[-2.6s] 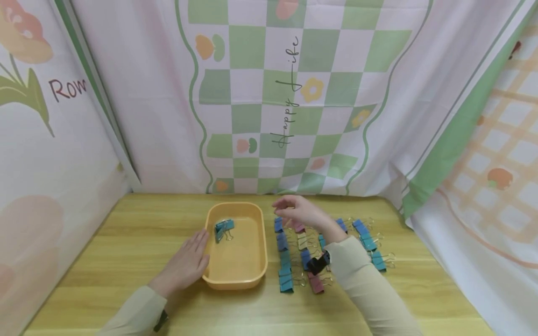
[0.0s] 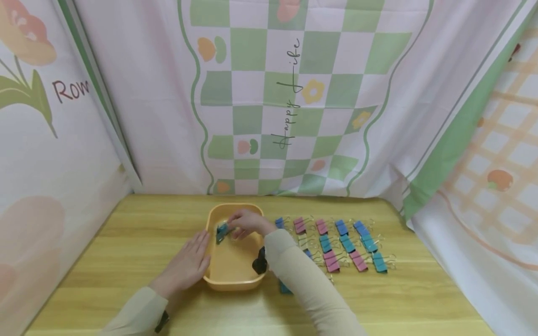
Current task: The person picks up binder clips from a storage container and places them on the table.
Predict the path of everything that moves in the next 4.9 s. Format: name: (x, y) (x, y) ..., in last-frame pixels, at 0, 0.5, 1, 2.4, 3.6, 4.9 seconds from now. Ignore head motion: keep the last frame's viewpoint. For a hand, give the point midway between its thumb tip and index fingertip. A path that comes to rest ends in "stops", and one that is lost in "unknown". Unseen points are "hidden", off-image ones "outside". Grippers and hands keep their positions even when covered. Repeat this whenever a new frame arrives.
teal binder clip: (224, 229) (230, 229) (237, 223) (262, 227) (306, 244) (344, 278)
right hand: (239, 226) (246, 223) (257, 219) (285, 214) (330, 233) (367, 268)

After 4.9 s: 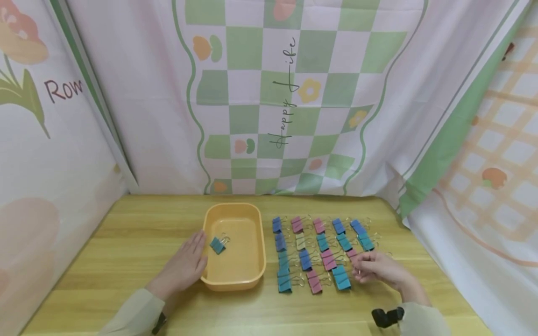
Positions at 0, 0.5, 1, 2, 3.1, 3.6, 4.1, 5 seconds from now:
right hand: (364, 266) (363, 265) (361, 240) (291, 209) (241, 217) (233, 231) (231, 240) (237, 240)

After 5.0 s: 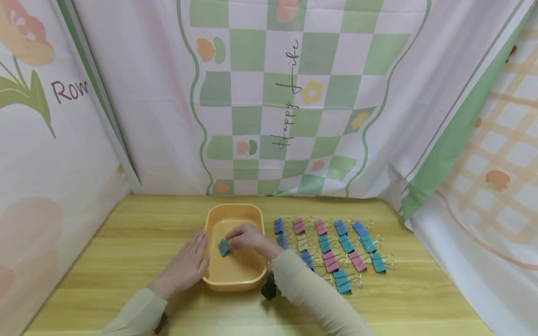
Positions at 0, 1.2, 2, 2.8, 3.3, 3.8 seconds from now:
teal binder clip: (224, 247) (244, 236) (285, 229) (346, 241) (373, 265) (370, 282)
right hand: (239, 241) (260, 226) (304, 218) (366, 231) (392, 257) (390, 275)

